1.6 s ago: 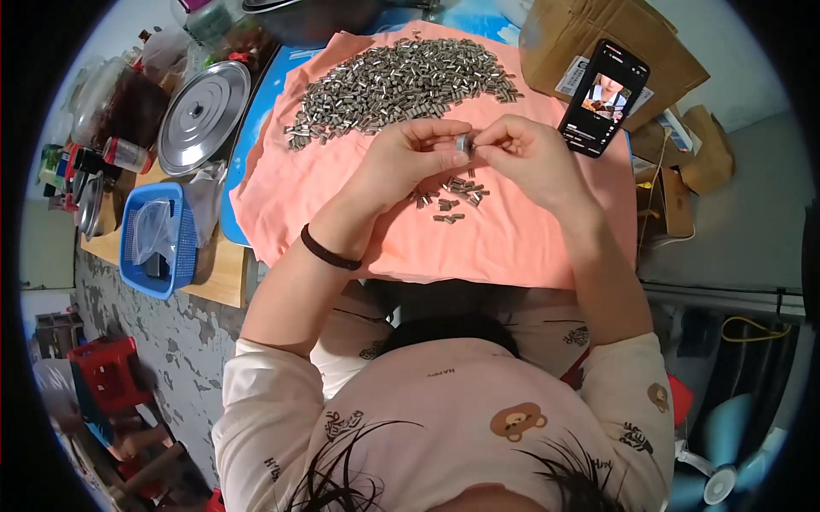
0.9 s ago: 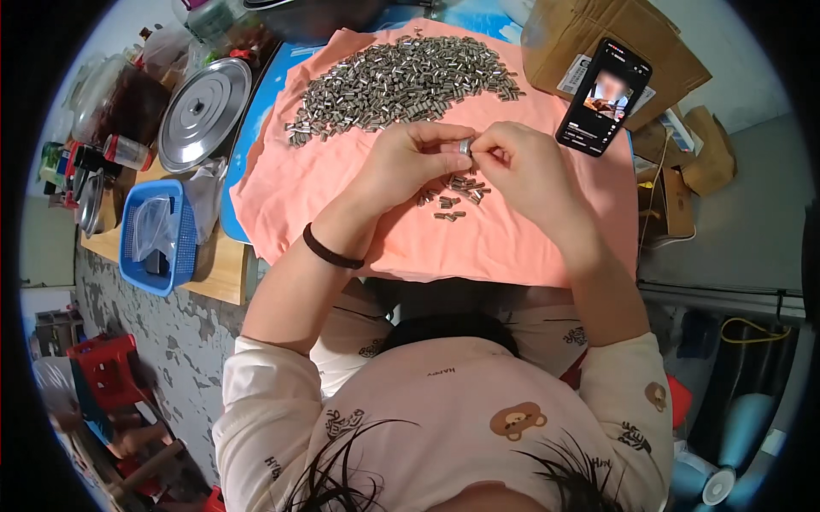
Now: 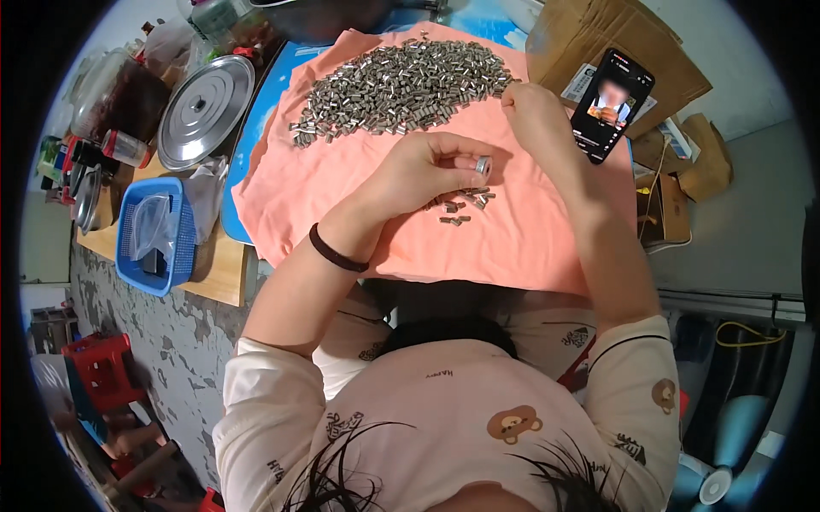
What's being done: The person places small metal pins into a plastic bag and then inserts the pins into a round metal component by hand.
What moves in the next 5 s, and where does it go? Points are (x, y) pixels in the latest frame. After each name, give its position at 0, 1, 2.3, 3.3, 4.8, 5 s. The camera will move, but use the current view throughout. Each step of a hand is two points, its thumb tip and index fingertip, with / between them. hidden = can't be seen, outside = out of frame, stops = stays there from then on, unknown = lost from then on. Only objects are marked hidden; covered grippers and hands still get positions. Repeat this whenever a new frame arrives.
round metal ring component: (483, 165) (473, 148) (472, 148) (475, 154) (496, 184) (494, 173)
left hand: (483, 178)/(494, 153) (471, 158)/(478, 137) (470, 158)/(477, 138) (474, 163)/(482, 140) (492, 198)/(512, 177) (490, 184)/(505, 162)
right hand: (514, 98)/(509, 99) (487, 153)/(486, 148) (488, 150)/(490, 152) (488, 154)/(487, 155) (512, 109)/(512, 105) (517, 118)/(513, 109)

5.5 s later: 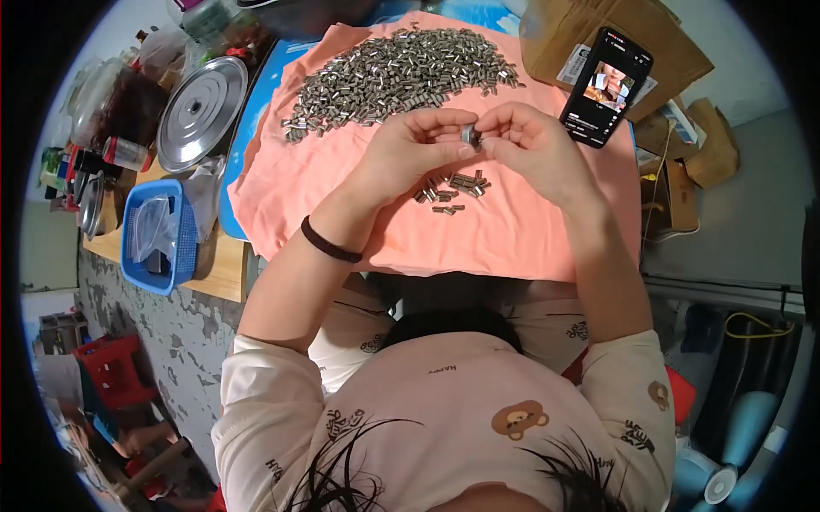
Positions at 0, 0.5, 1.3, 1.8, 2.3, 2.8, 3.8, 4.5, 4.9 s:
round metal ring component: (469, 134) (468, 143) (477, 160) (473, 150) (464, 134) (461, 137) (474, 151) (459, 137) (463, 144)
left hand: (467, 146)/(475, 122) (466, 151)/(476, 129) (477, 171)/(492, 144) (476, 164)/(487, 137) (462, 148)/(472, 122) (461, 147)/(469, 125) (472, 163)/(483, 138) (459, 146)/(465, 124) (465, 154)/(475, 131)
right hand: (487, 137)/(482, 134) (480, 147)/(480, 138) (496, 87)/(501, 88) (504, 128)/(511, 125) (485, 135)/(486, 128) (479, 143)/(475, 136) (490, 103)/(490, 98) (476, 141)/(476, 136) (476, 141)/(475, 138)

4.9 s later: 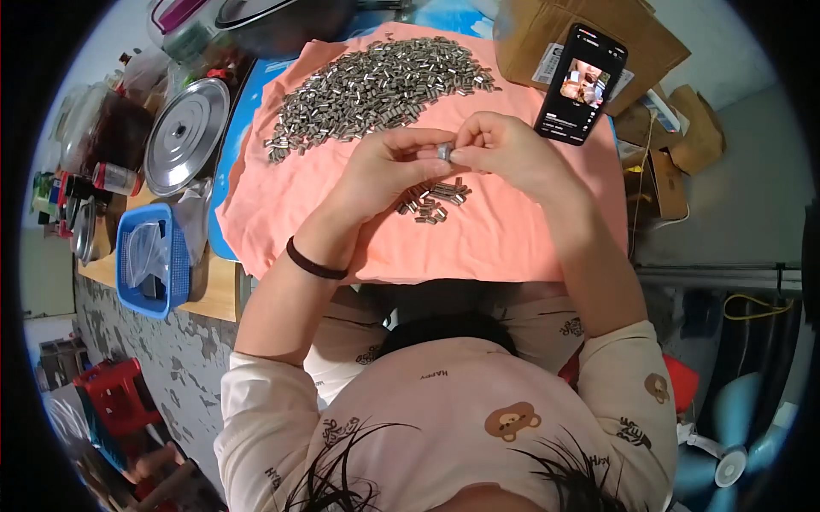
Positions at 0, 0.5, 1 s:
right hand: (457, 149)/(456, 146) (467, 97)/(469, 91) (460, 143)/(459, 141)

